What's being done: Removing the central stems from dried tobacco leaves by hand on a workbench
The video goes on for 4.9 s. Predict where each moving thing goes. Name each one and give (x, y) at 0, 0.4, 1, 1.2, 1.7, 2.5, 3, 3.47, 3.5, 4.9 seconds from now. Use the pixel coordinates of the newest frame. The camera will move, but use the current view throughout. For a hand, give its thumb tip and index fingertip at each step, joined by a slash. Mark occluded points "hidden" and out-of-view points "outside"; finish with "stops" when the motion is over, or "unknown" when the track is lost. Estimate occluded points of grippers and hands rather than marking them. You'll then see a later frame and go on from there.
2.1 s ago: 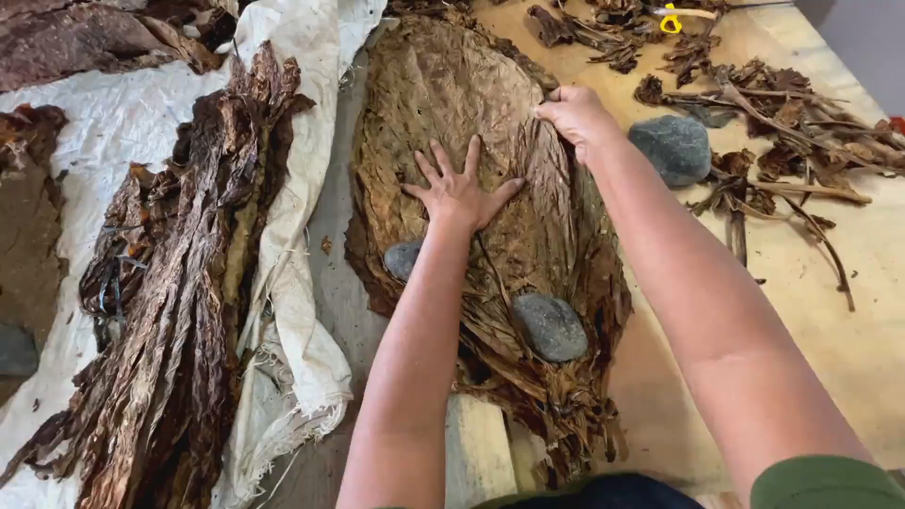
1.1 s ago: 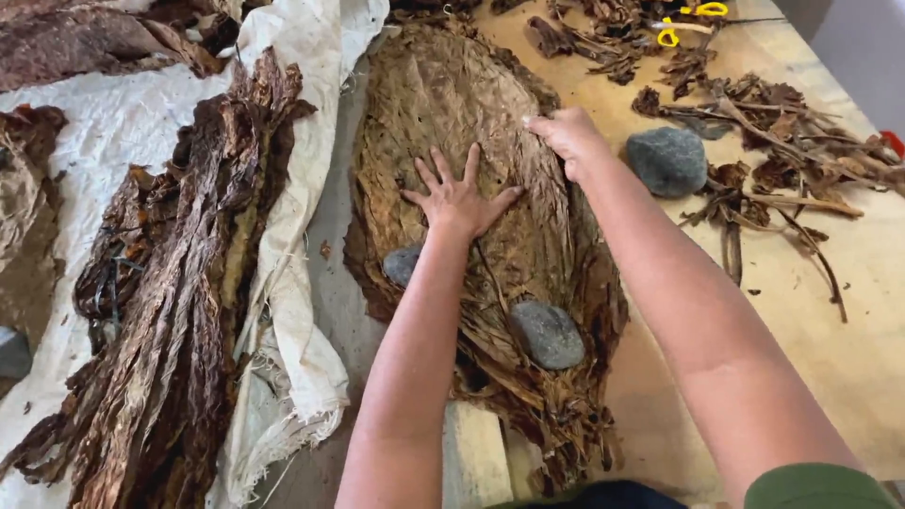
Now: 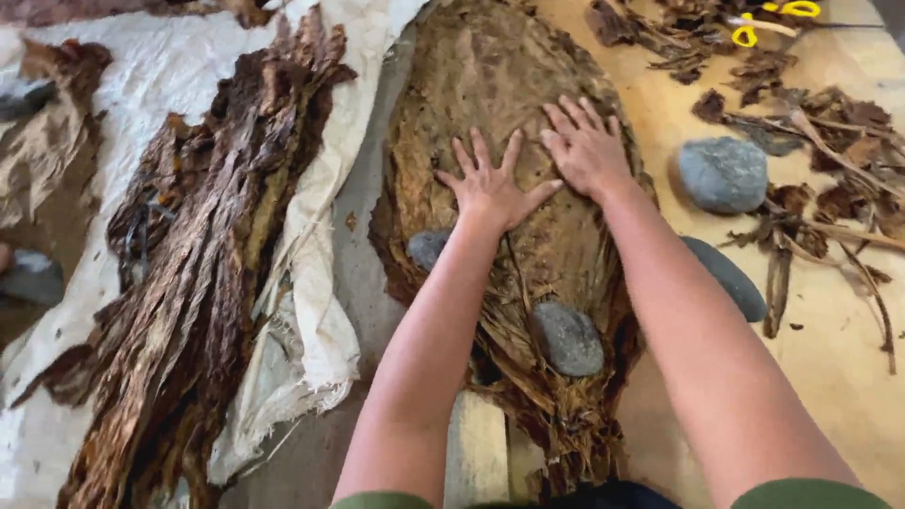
dark grey tapered stone: (436, 250) (436, 250) (437, 250) (433, 238) (459, 168) (459, 170) (459, 171) (459, 170) (459, 171) (461, 228)
left hand: (559, 182)/(514, 131) (466, 153)/(429, 114) (406, 207)/(388, 208) (396, 204)/(384, 204) (400, 223)/(391, 222) (381, 184)/(369, 197) (376, 202)/(360, 202) (388, 202)/(342, 223) (395, 204)/(341, 225) (476, 101)/(451, 76)
right hand: (544, 132)/(547, 104) (558, 115)/(554, 95) (439, 288)/(433, 227) (434, 280)/(428, 226) (469, 134)/(441, 161) (467, 131)/(439, 159) (465, 135)/(443, 159) (468, 145)/(439, 153) (468, 145)/(439, 153) (570, 88)/(575, 98)

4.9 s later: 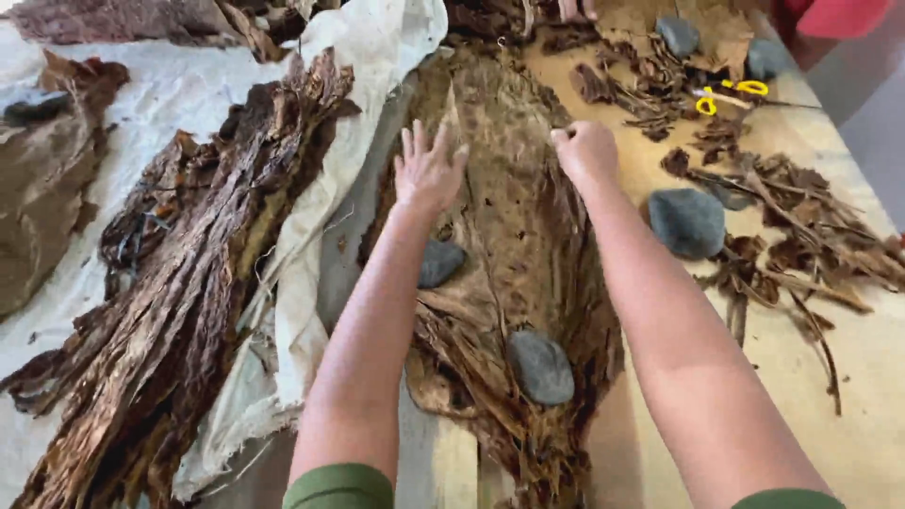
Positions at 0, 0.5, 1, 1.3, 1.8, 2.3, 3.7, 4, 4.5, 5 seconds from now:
broad tan tobacco leaf: (495, 233) (497, 225) (504, 220) (503, 222) (503, 223) (501, 225) (498, 216) (509, 218) stops
left hand: (465, 149)/(445, 125) (486, 170)/(459, 139) stops
right hand: (552, 143)/(557, 152) (566, 151)/(571, 153) (578, 174)/(584, 185) (573, 184)/(577, 181) (594, 197)/(593, 201) (507, 157)/(522, 129) (612, 110)/(618, 126) (604, 156)/(605, 159) (617, 164)/(632, 167) (594, 255)/(605, 268)

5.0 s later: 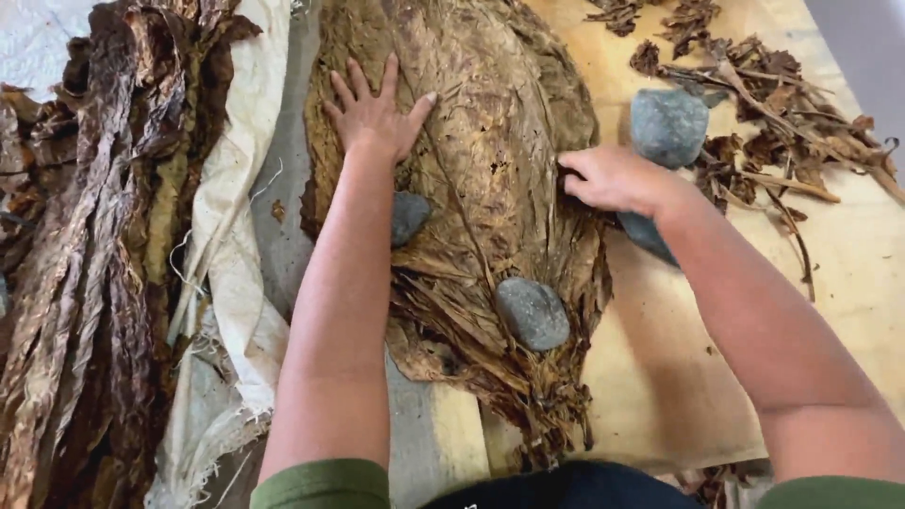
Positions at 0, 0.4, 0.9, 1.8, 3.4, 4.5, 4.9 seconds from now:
broad tan tobacco leaf: (464, 148) (455, 155) (455, 154) (436, 156) (451, 148) (451, 156) (456, 167)
chunky blue-grey stone: (667, 127) (667, 127) (667, 127) (667, 127) (667, 127) (549, 85) (545, 102)
left hand: (431, 94)/(388, 55) (432, 94)/(387, 54) (432, 96)/(388, 55) (550, 184)/(544, 133) (553, 178)/(545, 126) (556, 190)/(551, 144) (556, 180)/(550, 136)
right hand: (567, 182)/(579, 195) (519, 79)/(531, 89) (552, 98)/(552, 92) outside/(508, 37) unknown

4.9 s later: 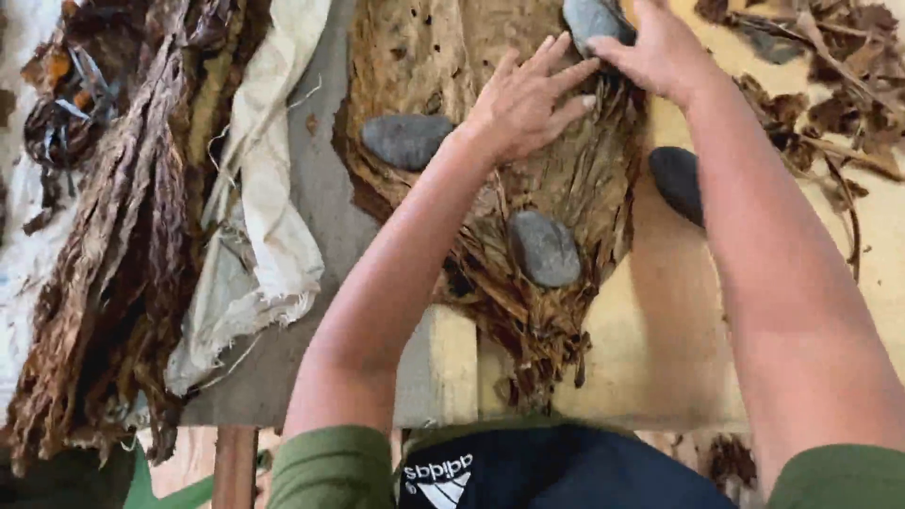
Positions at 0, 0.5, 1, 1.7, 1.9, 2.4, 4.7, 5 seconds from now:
broad tan tobacco leaf: (488, 92) (488, 92) (488, 92) (488, 92) (499, 105) (499, 119) (489, 61) (483, 76)
smooth dark oblong stone: (679, 184) (679, 184) (696, 174) (693, 172) (693, 172) (688, 164) (692, 145) (692, 145)
left hand: (593, 99)/(594, 55) (402, 137)/(396, 82) (418, 156)/(401, 89) outside outside outside outside outside
right hand: (586, 44)/outside (547, 275)/(525, 202) (680, 193)/(710, 136) (673, 208)/(704, 172) (676, 210)/(709, 175) (672, 207)/(712, 178) unknown

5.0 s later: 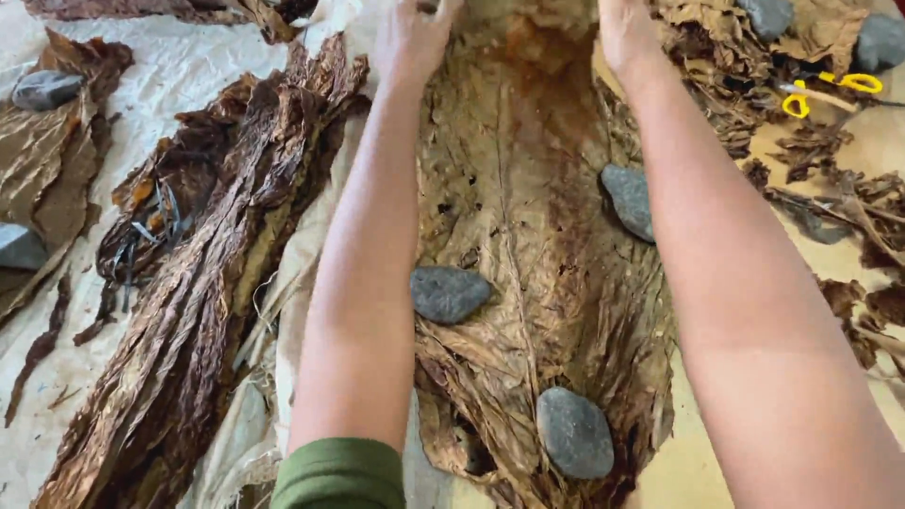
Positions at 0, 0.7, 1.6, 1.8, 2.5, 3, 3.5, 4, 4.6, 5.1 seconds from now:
smooth dark oblong stone: (745, 371) (745, 371) (745, 371) (745, 371) (686, 284) (494, 99) (512, 101) stops
left hand: outside/(419, 6) (445, 81)/(444, 87) (509, 142)/(489, 116) (522, 153)/(502, 114) (432, 314)/(424, 286) (419, 322)/(410, 297) (434, 332)/(425, 306) (486, 351)/(477, 325) stops
right hand: outside (567, 77)/(575, 97) (718, 141)/(727, 142) (763, 328)/(768, 282) (672, 310)/(678, 246) (503, 111)/(494, 74) (578, 243)/(562, 216) (727, 303)/(726, 289) (715, 302)/(710, 292) (717, 308)/(711, 295)

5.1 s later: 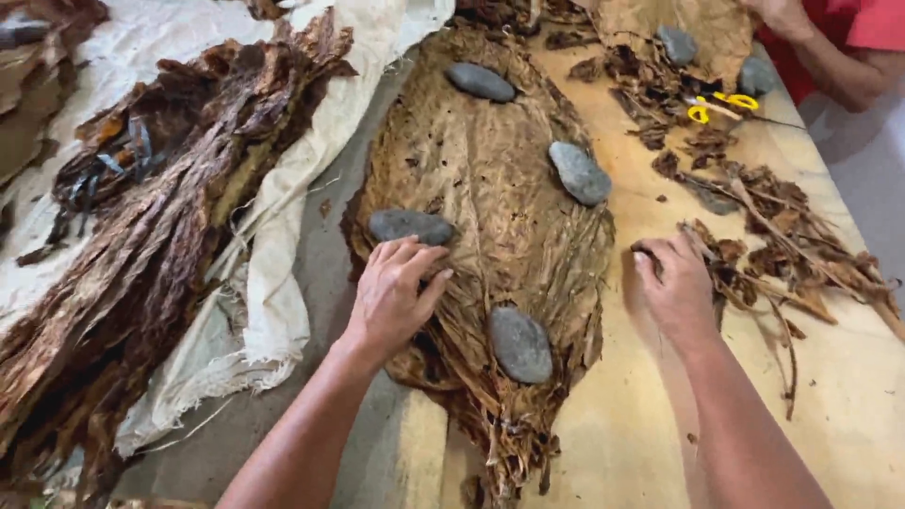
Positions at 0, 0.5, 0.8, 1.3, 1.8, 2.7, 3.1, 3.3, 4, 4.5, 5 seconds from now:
folded dark brown tobacco leaf: hidden hidden hidden hidden hidden hidden (177, 214) (174, 202) (140, 175) (147, 194) (136, 195)
left hand: (448, 276)/(445, 252) (444, 274)/(439, 252) (445, 273)/(438, 249) (444, 272)/(440, 253) (443, 276)/(441, 254) (439, 270)/(437, 251) (268, 182)/(229, 156) (237, 196)/(183, 185) (125, 180)/(131, 174) (181, 200)/(134, 201) (132, 222)/(116, 205)

